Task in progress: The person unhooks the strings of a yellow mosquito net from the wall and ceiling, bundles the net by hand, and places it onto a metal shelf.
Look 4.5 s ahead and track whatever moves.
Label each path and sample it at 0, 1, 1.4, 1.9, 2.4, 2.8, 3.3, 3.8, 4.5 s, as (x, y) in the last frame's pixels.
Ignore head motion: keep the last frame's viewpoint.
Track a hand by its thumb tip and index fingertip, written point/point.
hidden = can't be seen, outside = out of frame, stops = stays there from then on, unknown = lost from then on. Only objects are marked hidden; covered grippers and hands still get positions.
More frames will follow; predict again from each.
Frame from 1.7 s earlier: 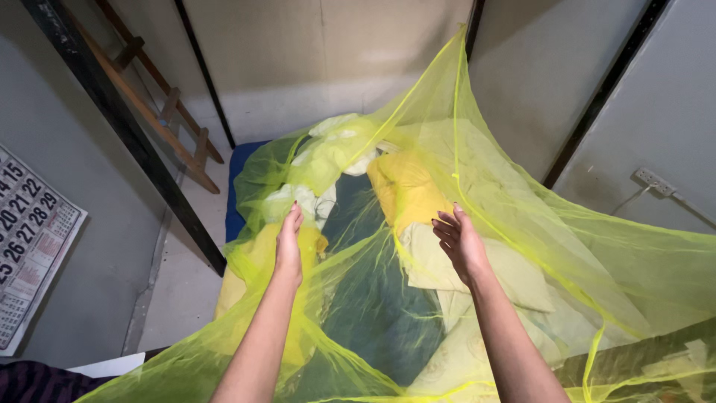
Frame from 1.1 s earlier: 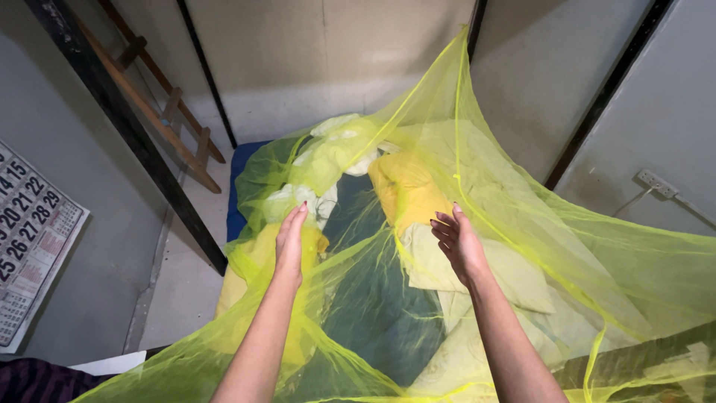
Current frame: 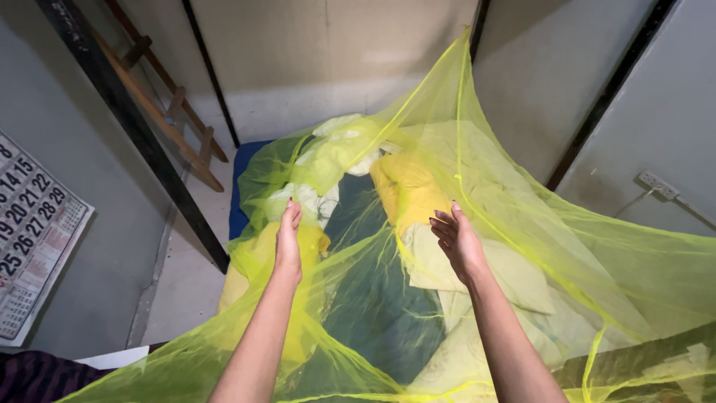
left hand: (290, 207)/(291, 200) (165, 259)/(165, 249) (75, 338)/(73, 326) outside outside outside outside outside unknown
right hand: (457, 207)/(436, 214) (349, 195)/(334, 207) (279, 204)/(267, 221) (175, 240)/(168, 259) (12, 304)/(12, 325) outside outside outside outside

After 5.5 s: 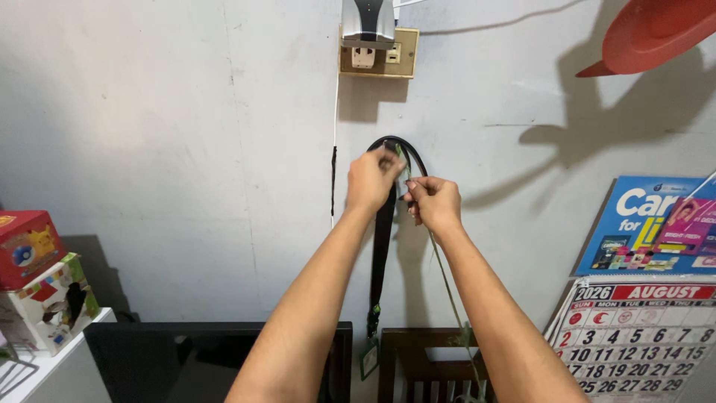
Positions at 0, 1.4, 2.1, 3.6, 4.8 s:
left hand: (402, 164)/(395, 162) (383, 147)/(378, 152) (392, 158)/(386, 165) (383, 153)/(379, 171) (532, 340)/(545, 349)
right hand: (410, 182)/(407, 185) (425, 131)/(418, 132) (424, 145)/(417, 131) (429, 152)/(428, 121) (574, 256)/(536, 239)

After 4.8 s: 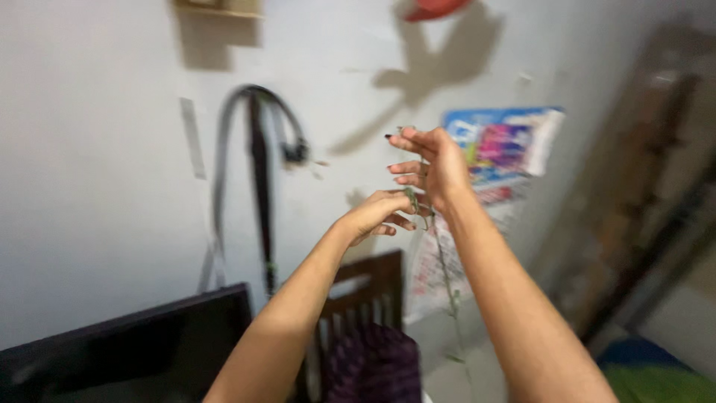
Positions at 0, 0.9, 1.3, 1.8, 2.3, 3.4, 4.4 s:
left hand: (410, 205)/(419, 212) outside outside unknown
right hand: (427, 138)/(404, 134) outside outside outside outside unknown

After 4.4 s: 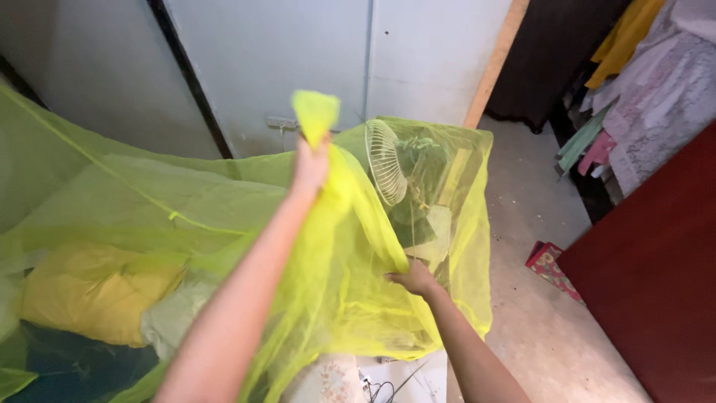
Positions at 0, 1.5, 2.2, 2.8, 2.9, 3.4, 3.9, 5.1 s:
yellow mosquito net: (313, 246) (322, 259) (314, 272) (320, 280) (323, 286) (301, 278) (256, 308) (84, 337)
left hand: (331, 139)/(317, 130) (349, 201)/(356, 194) (338, 232)/(354, 231) (358, 265)/(365, 251) (357, 296)/(367, 279) (281, 218)/(310, 228) (253, 288)/(249, 265) outside/(3, 254)
right hand: (391, 274)/(394, 258) (359, 235)/(342, 213) (425, 197)/(422, 189) (380, 255)/(367, 241) (407, 202)/(419, 192) (330, 254)/(316, 241) (287, 296)/(292, 245) (168, 242)/(158, 205)

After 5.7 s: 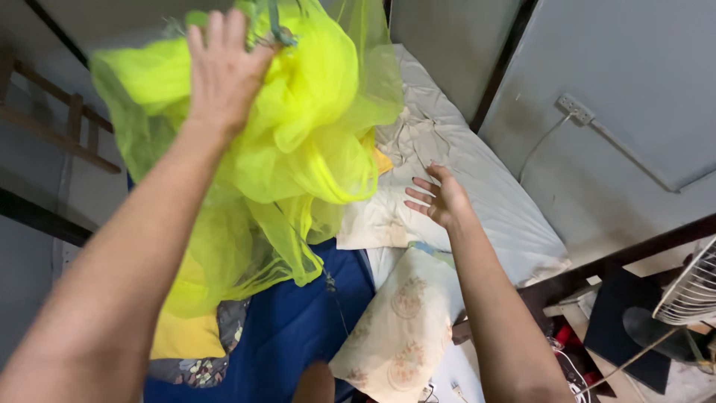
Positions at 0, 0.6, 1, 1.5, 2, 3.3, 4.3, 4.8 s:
yellow mosquito net: (263, 146) (228, 110) (196, 116) (345, 26) stops
left hand: (253, 54)/(269, 43) (198, 9)/outside (127, 31)/(144, 4) (289, 80)/(289, 89) (334, 23)/(337, 33) outside outside outside
right hand: (434, 167)/(427, 170) (403, 153)/(396, 157) (400, 138)/(391, 142) (429, 110)/(414, 115) (462, 57)/(449, 65) (448, 2)/(435, 11) outside outside

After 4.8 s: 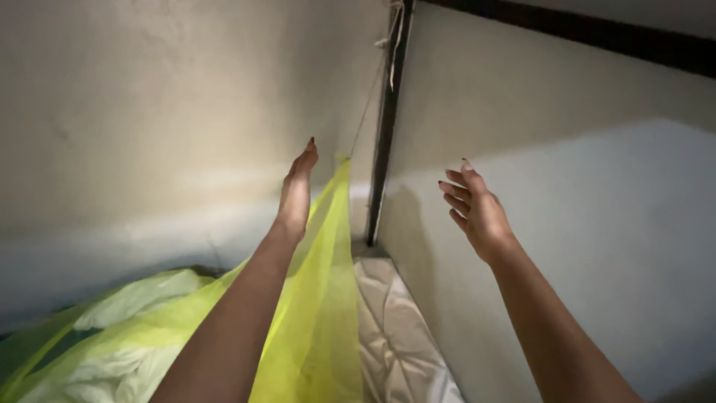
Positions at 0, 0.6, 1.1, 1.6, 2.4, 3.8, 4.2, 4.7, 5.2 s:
yellow mosquito net: (280, 330) (280, 330) (280, 330) (280, 330) hidden (321, 163) (300, 197) (236, 247) (209, 268)
left hand: (311, 155)/(309, 139) (324, 50)/(320, 49) outside outside (363, 7)/(366, 11) (313, 44)/(314, 47) (251, 96)/(249, 97) (155, 141)/(153, 149) (129, 132)/(136, 130)
right hand: (468, 166)/(449, 172) (455, 46)/(440, 66) outside/(424, 14) outside/(406, 4) outside/(384, 4) outside/(385, 7) outside/(388, 15) (348, 20)/(351, 40) (243, 55)/(248, 75)

